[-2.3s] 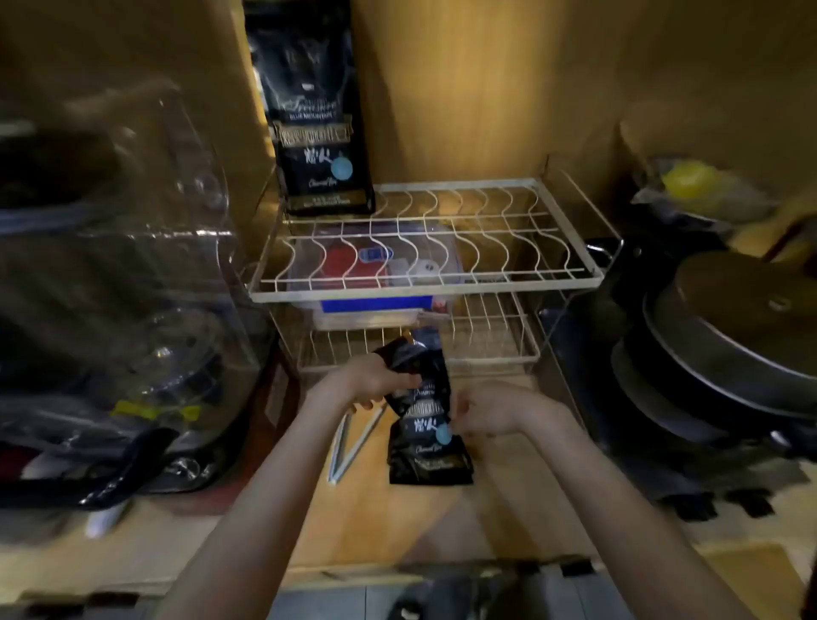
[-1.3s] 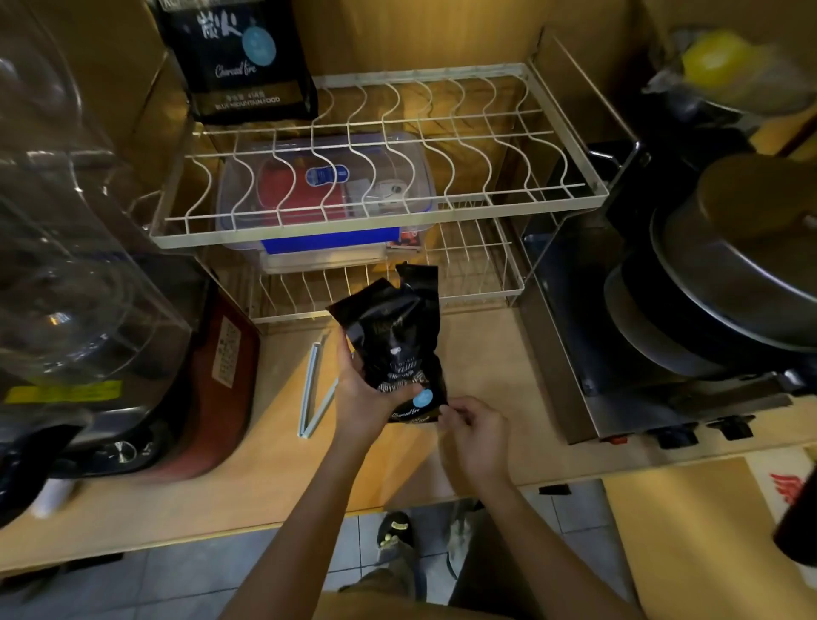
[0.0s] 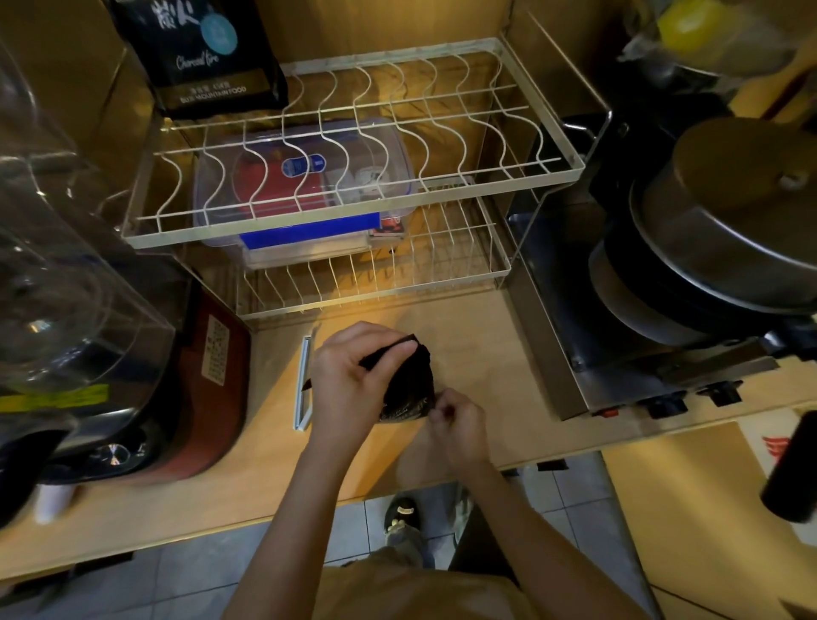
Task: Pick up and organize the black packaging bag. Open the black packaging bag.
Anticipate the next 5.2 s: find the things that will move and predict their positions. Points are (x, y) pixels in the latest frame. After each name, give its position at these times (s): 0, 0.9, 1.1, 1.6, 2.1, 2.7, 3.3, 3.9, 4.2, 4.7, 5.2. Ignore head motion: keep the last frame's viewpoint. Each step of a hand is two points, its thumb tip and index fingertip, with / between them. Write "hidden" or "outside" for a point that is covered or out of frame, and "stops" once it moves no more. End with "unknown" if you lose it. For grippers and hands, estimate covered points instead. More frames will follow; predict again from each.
black coffee bean bag: (405, 381) (405, 407) (399, 396) (407, 383) (394, 364) (397, 347) (400, 354) (401, 359) (383, 356) (404, 352) (409, 365)
left hand: (414, 340)/(415, 333) (401, 380)/(413, 374) (384, 349)/(391, 343) (398, 324)/(405, 313) (311, 350)/(292, 326) (377, 417)/(365, 417) (382, 438)/(373, 453) (394, 435)/(378, 451) (388, 426)/(375, 435) (386, 427)/(372, 434) (379, 431)/(365, 439)
right hand: (438, 416)/(432, 420) (440, 385)/(434, 384) (444, 390)/(432, 387) (445, 385)/(435, 378) (420, 376)/(424, 354) (426, 336)/(431, 335) (432, 335)/(437, 334) (434, 346)/(435, 343) (387, 363)/(379, 359) (374, 371)/(376, 371) (362, 361)/(364, 360)

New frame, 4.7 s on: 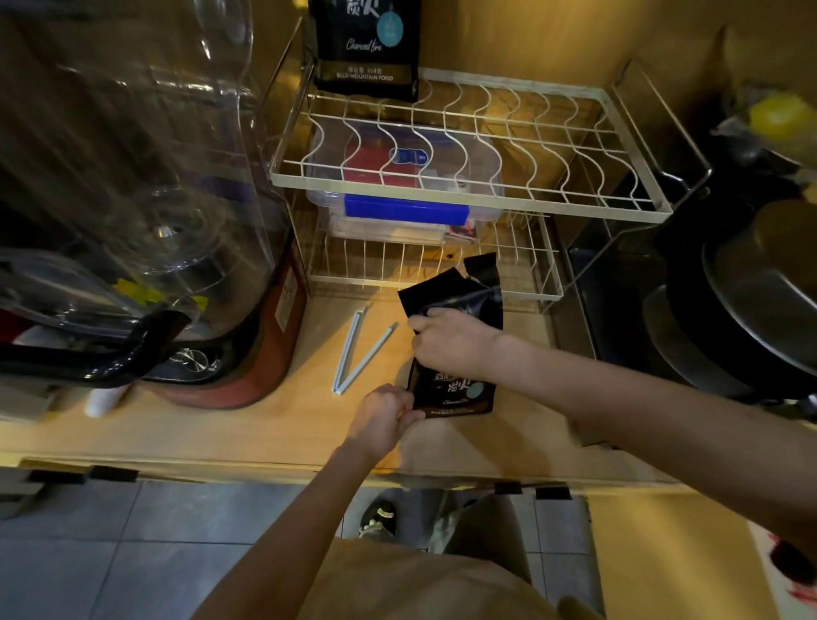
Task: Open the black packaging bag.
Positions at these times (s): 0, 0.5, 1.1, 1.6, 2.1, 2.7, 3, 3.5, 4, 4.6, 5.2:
black coffee bean bag: (457, 343) (460, 356) (471, 371) (480, 361) (495, 384) (487, 377) (484, 386) (491, 380) (498, 371) (478, 359) (460, 355)
left hand: (422, 409)/(406, 413) (414, 412)/(398, 416) (414, 415)/(398, 424) (454, 391)/(432, 389) (473, 402)/(464, 404) (472, 415)/(446, 364) (477, 416)/(451, 364) (480, 418)/(454, 360) (472, 417)/(454, 358) (442, 396)/(433, 348) (443, 335)/(447, 323)
right hand: (431, 351)/(430, 353) (425, 338)/(425, 339) (435, 357)/(428, 346) (451, 341)/(446, 338) (453, 333)/(444, 335) (469, 323)/(474, 331) (442, 357)/(462, 338) (466, 343)/(462, 333) (480, 329)/(467, 318) (467, 316)/(460, 306) (439, 310)/(439, 308)

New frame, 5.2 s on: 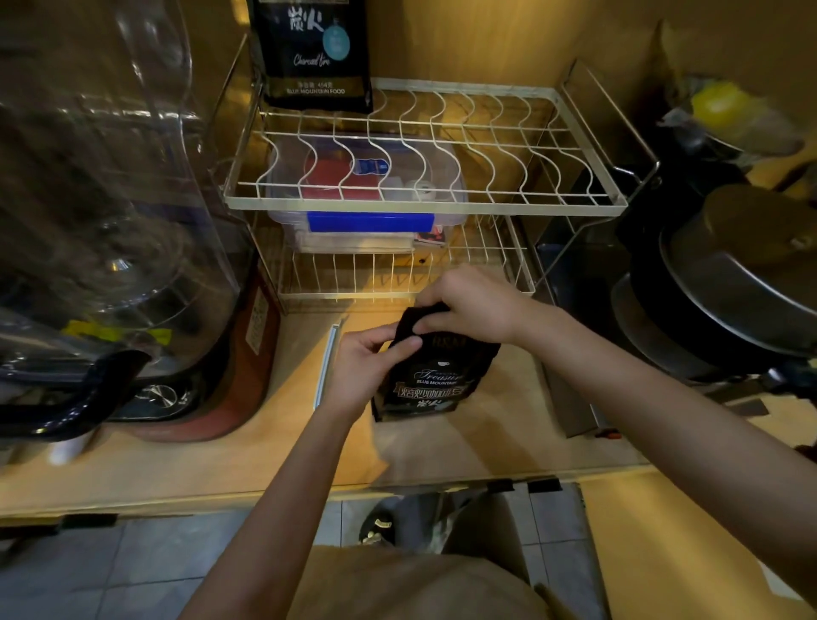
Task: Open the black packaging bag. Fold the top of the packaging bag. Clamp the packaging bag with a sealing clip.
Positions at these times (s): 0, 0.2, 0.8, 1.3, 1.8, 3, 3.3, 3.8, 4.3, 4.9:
black coffee bean bag: (437, 363) (427, 361) (430, 406) (422, 399) (416, 379) (420, 391) (417, 380) stops
light blue sealing clip: (327, 362) (327, 362) (327, 362) (327, 362) (327, 362) (327, 362) (327, 362) (337, 365) (363, 326) (425, 346)
left hand: (417, 344)/(421, 332) (403, 340)/(408, 338) (425, 419)/(424, 390) (397, 402)/(401, 380) (386, 360)/(395, 358) (398, 357)/(401, 351) (369, 349)/(374, 332) (328, 411)/(323, 397) (322, 362)/(325, 349) (386, 348)/(392, 320)
right hand: (411, 321)/(411, 318) (450, 337)/(437, 302) (443, 430)/(430, 373) (453, 414)/(446, 376) (455, 376)/(447, 378) (458, 361)/(455, 353) (451, 351)/(450, 345) (457, 351)/(454, 348) (454, 344)/(453, 343) (452, 351)/(451, 342)

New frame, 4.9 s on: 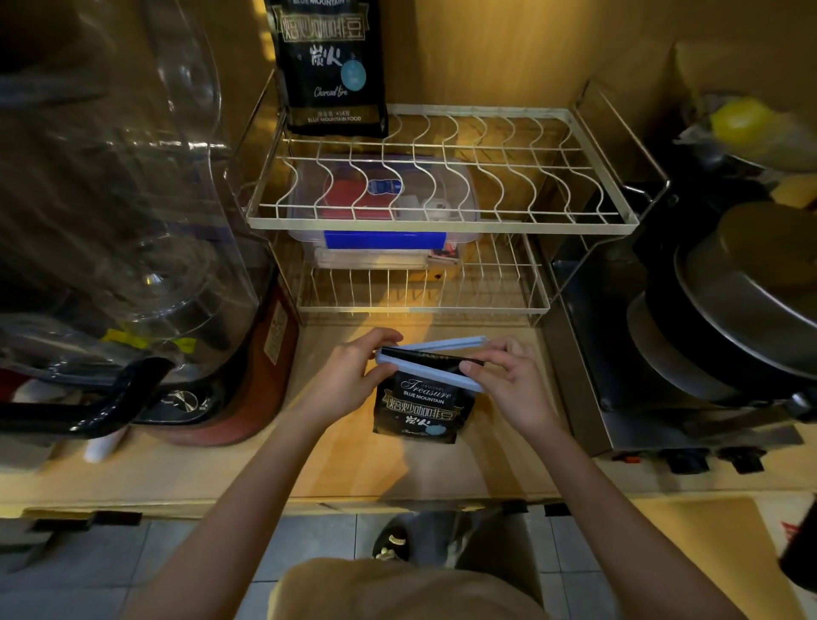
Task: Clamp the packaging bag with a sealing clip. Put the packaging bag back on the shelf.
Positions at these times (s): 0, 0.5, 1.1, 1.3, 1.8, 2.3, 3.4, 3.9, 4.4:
black coffee bean bag: (423, 396) (425, 399) (428, 404) (430, 405) (431, 407) (429, 406) (435, 334) (491, 1) outside
light blue sealing clip: (431, 360) (442, 369) (466, 369) (472, 368) (476, 370) (470, 371) (470, 279) outside outside
left hand: (395, 362)/(402, 334) (394, 365)/(406, 346) (450, 374)/(453, 336) (458, 368)/(456, 354) (455, 369)/(453, 357) (454, 367)/(454, 351) (409, 389)/(403, 334) (448, 100)/(443, 40) (448, 29)/outside
right hand: (461, 366)/(461, 357) (467, 387)/(468, 352) (463, 384)/(468, 360) (467, 385)/(471, 362) (478, 380)/(478, 363) (473, 378)/(482, 368) (465, 391)/(470, 329) (538, 104)/(562, 19) (499, 36)/outside

